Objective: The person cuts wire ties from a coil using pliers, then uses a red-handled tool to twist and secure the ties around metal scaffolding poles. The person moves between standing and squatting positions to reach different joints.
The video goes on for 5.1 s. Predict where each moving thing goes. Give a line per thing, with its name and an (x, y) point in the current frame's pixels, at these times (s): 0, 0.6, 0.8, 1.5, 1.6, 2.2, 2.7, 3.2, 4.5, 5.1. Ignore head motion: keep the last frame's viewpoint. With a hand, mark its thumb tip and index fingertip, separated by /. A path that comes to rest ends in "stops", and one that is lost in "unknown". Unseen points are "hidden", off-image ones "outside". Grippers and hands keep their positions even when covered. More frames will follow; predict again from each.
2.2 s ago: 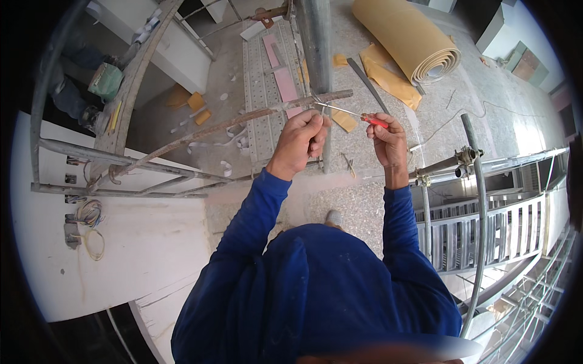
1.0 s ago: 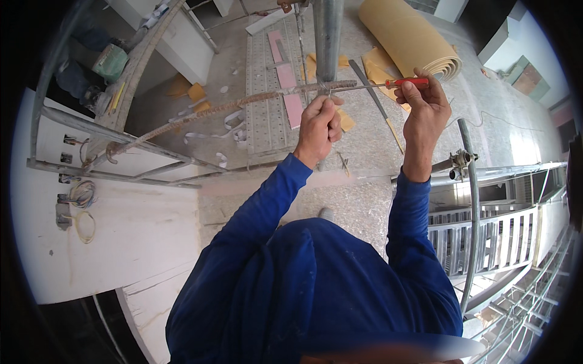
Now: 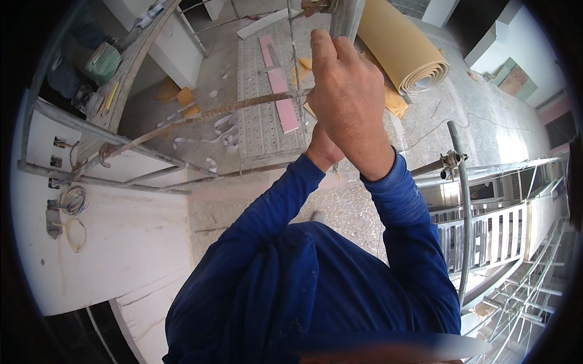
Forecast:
red-handled screwdriver: (353, 78) (324, 91) (316, 91) (423, 65) (401, 93) (347, 115) (342, 111) (339, 110) (352, 109) (376, 101)
left hand: (334, 100)/(353, 94) (334, 101)/(350, 102) (337, 103)/(350, 100) (340, 109)/(346, 109) (341, 109)/(345, 111) (338, 109)/(342, 112) (336, 108)/(341, 112) (337, 108)/(342, 112) (336, 111)/(343, 116) (332, 111)/(337, 119)
right hand: (324, 68)/(322, 46) (274, 84)/(276, 67) (267, 91)/(268, 73) (456, 74)/(457, 68) (426, 96)/(425, 93) (364, 116)/(360, 115) (358, 113)/(350, 111) (352, 110)/(345, 110) (365, 105)/(360, 107) (393, 96)/(391, 97)

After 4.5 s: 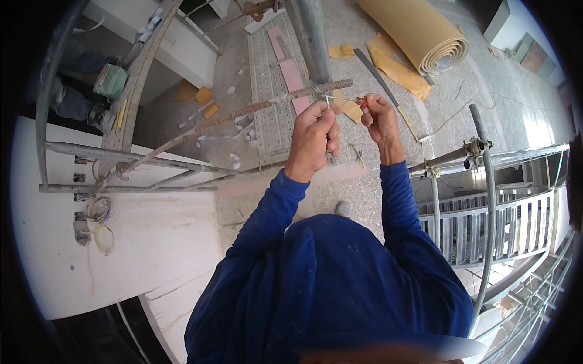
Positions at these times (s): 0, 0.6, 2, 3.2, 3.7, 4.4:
red-handled screwdriver: (357, 101) (370, 94) (368, 126) (340, 126) (336, 120) (389, 113)
left hand: (331, 109)/(340, 113) (328, 108)/(335, 117) (334, 99)/(321, 81) (332, 114)/(326, 100) (338, 103)/(344, 111) (308, 147)/(310, 142)
right hand: (371, 96)/(366, 98) (398, 83)/(396, 85) (409, 86)/(408, 89) (407, 87)/(410, 89) (399, 91)/(403, 87) (439, 100)/(437, 96)

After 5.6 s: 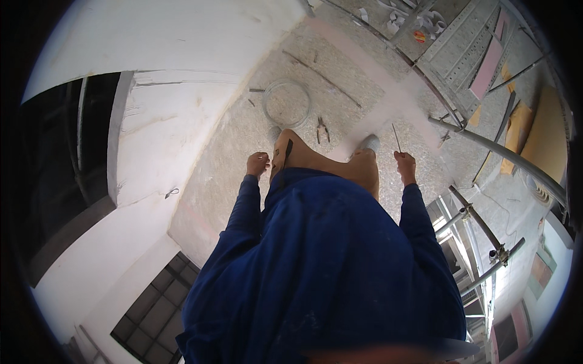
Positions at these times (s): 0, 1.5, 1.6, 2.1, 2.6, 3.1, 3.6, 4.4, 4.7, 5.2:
red-handled screwdriver: (399, 148) (312, 105) (306, 113) stops
looped wire tie: hidden hidden hidden (269, 84) (269, 74) (275, 76) (281, 72) (278, 76) (277, 78) (280, 75)
left hand: (267, 154)/(269, 155) (264, 95)/(262, 94) (264, 94)/(262, 93) (264, 84)/(266, 85) (263, 74)/(266, 75) (266, 80)/(269, 81) (266, 80)/(271, 80) (264, 78)/(266, 75) (270, 79)/(273, 83) (275, 70)/(277, 73)
right hand: (395, 152)/(397, 157) (328, 115)/(331, 113) (320, 112)/(323, 111) (320, 105)/(318, 106) (323, 108)/(328, 106) (305, 81)/(310, 73) (296, 74)/(299, 72) (277, 83)/(278, 85) (284, 79)/(287, 78) (283, 76)/(285, 77)

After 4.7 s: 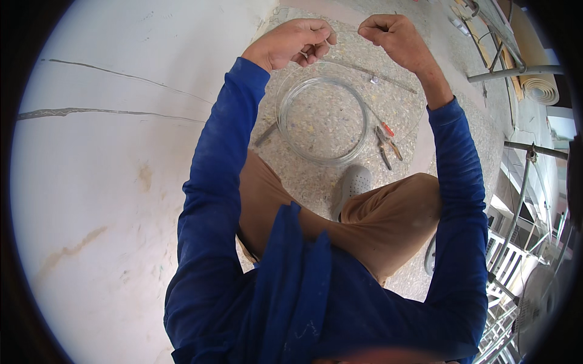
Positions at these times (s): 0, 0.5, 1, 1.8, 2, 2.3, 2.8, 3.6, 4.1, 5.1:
black and yellow pliers: (385, 145) (385, 145) (385, 145) (385, 145) (385, 145) (385, 145) (385, 145) (383, 155) (481, 134) (343, 122)
looped wire tie: (341, 30) (330, 36) (325, 43) (285, 49) (284, 35) (285, 42) (286, 52) (309, 56) (331, 26) (305, 23)
left hand: (329, 31)/(333, 45) (313, 29)/(320, 36) (311, 32)/(319, 35) (237, 20)/(239, 23) (247, 18)/(257, 22) (277, 28)/(285, 34) (292, 49)/(294, 55) (305, 44)/(311, 51) (325, 9)/(329, 18) (312, 20)/(320, 35)
right hand: (362, 29)/(361, 31) (341, 34)/(341, 41) (338, 40)/(334, 49) (320, 74)/(316, 89) (327, 72)/(319, 79) (327, 78)/(326, 91) (380, 132)/(384, 124) (384, 162)/(386, 152) (454, 157)/(450, 149) (340, 120)/(324, 127)

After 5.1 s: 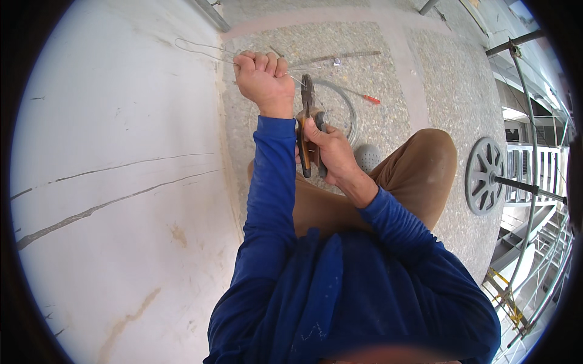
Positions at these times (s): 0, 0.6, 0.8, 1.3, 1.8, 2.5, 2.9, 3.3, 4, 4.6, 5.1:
black and yellow pliers: (309, 120) (315, 130) (316, 128) (312, 129) (313, 126) (318, 108) (307, 96) (304, 92) (330, 120) (349, 108) (351, 81)
looped wire tie: (235, 57) (245, 70) (241, 68) (228, 67) (249, 85) (272, 84) (291, 89) (310, 94) (278, 89) (204, 93) (303, 102)
looped wire tie: hidden hidden hidden hidden hidden hidden hidden hidden (293, 96) (204, 97) (310, 103)
left hand: (239, 51)/(252, 60) (251, 65)/(267, 75) (247, 66)/(264, 74) (232, 62)/(247, 69) (233, 83)/(240, 86) (285, 90)/(296, 93) (340, 112)/(343, 102) (318, 96)/(326, 93) (271, 74)/(283, 79) (225, 80)/(235, 73) (301, 96)/(307, 101)
right hand: (307, 119)/(300, 132) (304, 134)/(304, 151) (302, 136)/(305, 152) (305, 136)/(299, 145) (316, 131)/(305, 146) (334, 102)/(331, 125) (337, 78)/(335, 105) (330, 89)/(316, 98) (322, 122)/(324, 119) (332, 111)/(335, 114) (342, 72)/(344, 77)

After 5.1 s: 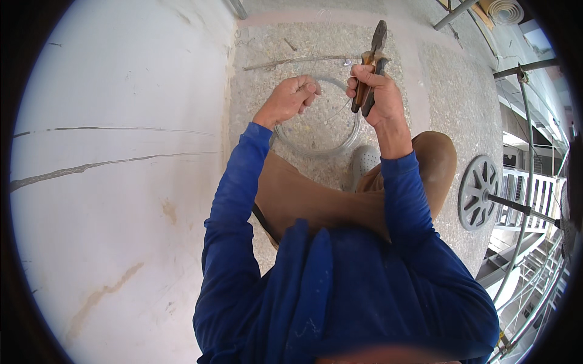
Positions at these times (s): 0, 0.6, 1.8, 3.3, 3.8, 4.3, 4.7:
black and yellow pliers: (372, 64) (371, 26) (294, 90) (299, 89) (301, 92) (296, 95) (294, 99)
looped wire tie: (314, 91) (330, 67) outside outside (234, 5) (223, 7) (211, 13)
looped wire tie: (321, 93) (324, 88) outside outside outside outside (226, 1)
left hand: (313, 85)/(317, 91) (340, 72)/(343, 79) outside outside outside outside outside
right hand: (357, 66)/(358, 71) (356, 7)/(352, 12) (296, 89)/(275, 96) (296, 82)/(281, 96) (289, 89)/(284, 102) (298, 89)/(281, 108) (295, 93)/(287, 116)

